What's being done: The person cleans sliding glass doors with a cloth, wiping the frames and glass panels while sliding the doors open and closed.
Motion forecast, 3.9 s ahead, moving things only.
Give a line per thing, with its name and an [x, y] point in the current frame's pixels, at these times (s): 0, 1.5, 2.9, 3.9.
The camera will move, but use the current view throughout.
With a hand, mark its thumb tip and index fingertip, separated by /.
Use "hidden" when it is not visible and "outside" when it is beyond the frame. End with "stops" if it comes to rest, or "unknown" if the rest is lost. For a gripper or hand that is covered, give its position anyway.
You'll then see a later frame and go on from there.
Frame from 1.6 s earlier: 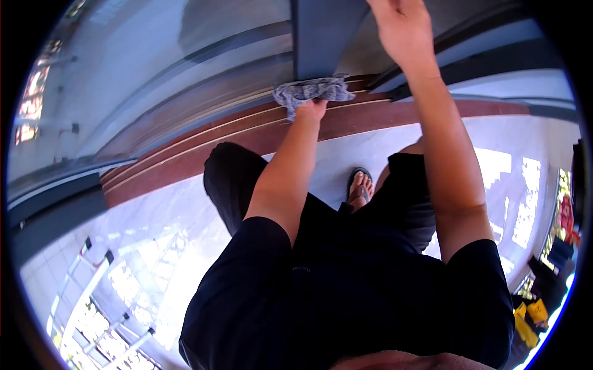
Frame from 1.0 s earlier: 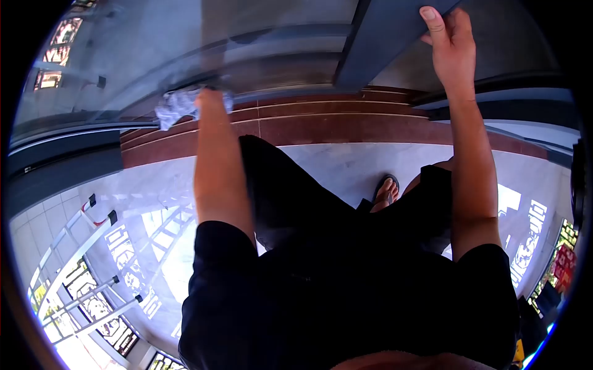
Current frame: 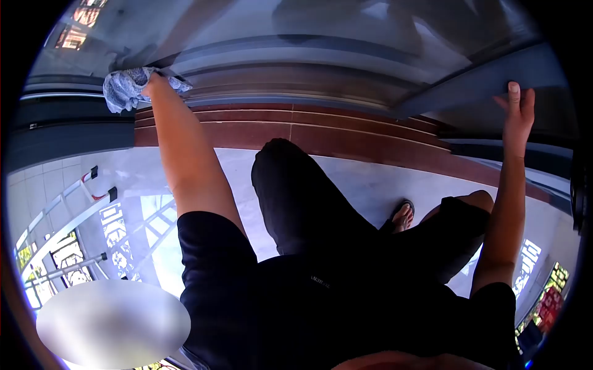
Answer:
grey-blue cleaning cloth: [134, 87] [479, 162] [472, 137] [506, 136]
grey-framed sliding glass door: [296, 46] outside [86, 20] hidden
left hand: [165, 65]/[153, 65] [485, 149]/[486, 139] outside [242, 31]/outside
right hand: [512, 83]/[510, 85] [494, 155]/[487, 135] [494, 130]/[474, 108] [519, 138]/[517, 122]

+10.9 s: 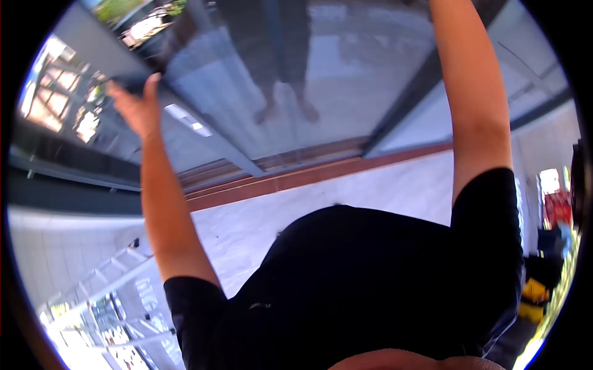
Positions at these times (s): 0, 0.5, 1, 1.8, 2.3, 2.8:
grey-framed sliding glass door with red paper decoration: hidden hidden [273, 104] [378, 62] stops

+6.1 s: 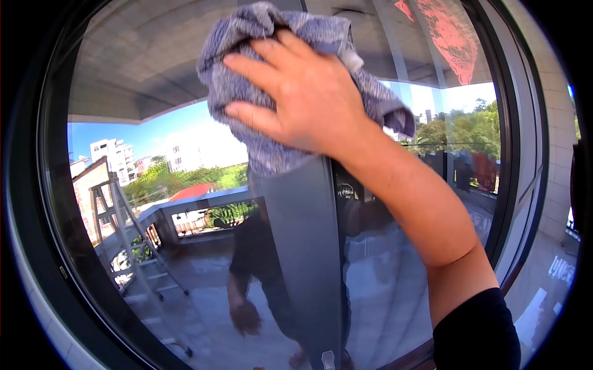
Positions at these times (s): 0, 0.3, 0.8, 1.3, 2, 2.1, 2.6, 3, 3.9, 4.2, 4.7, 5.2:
grey-blue cleaning cloth: hidden [319, 266] [325, 242] [324, 276] [323, 305] [327, 339] [320, 189] [302, 119] [320, 314] [324, 339] [307, 203] [322, 340]

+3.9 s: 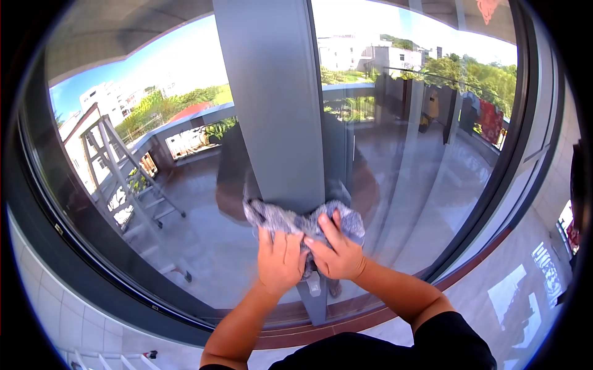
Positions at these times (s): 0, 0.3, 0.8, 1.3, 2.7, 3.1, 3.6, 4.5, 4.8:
grey-blue cleaning cloth: [304, 227] [309, 258] [276, 70] [307, 259] [269, 45] [278, 95] [296, 241] [303, 255] [298, 241]
left hand: [304, 249]/[295, 232] [306, 276]/[301, 264] [256, 26]/outside [307, 279]/[299, 265] [243, 30]/outside [257, 104]/[236, 50] [295, 258]/[285, 238] [301, 267]/[297, 254] [301, 259]/[290, 241]
right hand: [318, 249]/[306, 237] [325, 277]/[310, 270] [293, 14]/outside [318, 275]/[309, 267] [270, 18]/outside [286, 93]/[270, 59] [308, 264]/[294, 249] [315, 267]/[304, 263] [312, 254]/[296, 244]

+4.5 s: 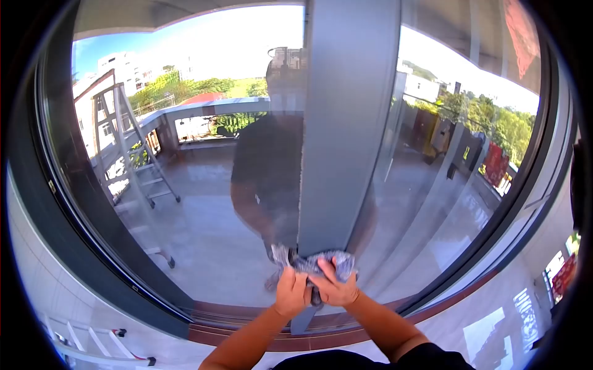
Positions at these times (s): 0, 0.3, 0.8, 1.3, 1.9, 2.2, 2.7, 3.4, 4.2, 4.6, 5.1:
grey-blue cleaning cloth: [310, 266] [312, 252] [344, 148] [323, 205] [312, 269] [319, 223] [345, 171] [308, 283] [315, 290] stops
left hand: [306, 278]/[305, 264] [310, 270]/[305, 252] [335, 125]/[323, 70] [316, 226]/[314, 194] [309, 283]/[309, 270] [313, 251]/[305, 223] [328, 145]/[326, 89] [304, 299]/[303, 290] [306, 300]/[307, 295] stops
right hand: [321, 280]/[311, 274] [324, 268]/[311, 255] [362, 118]/[348, 80] [338, 222]/[321, 195] [319, 284]/[312, 273] [331, 250]/[315, 224] [364, 125]/[349, 86] [316, 301]/[307, 289] [325, 302]/[318, 297] stops

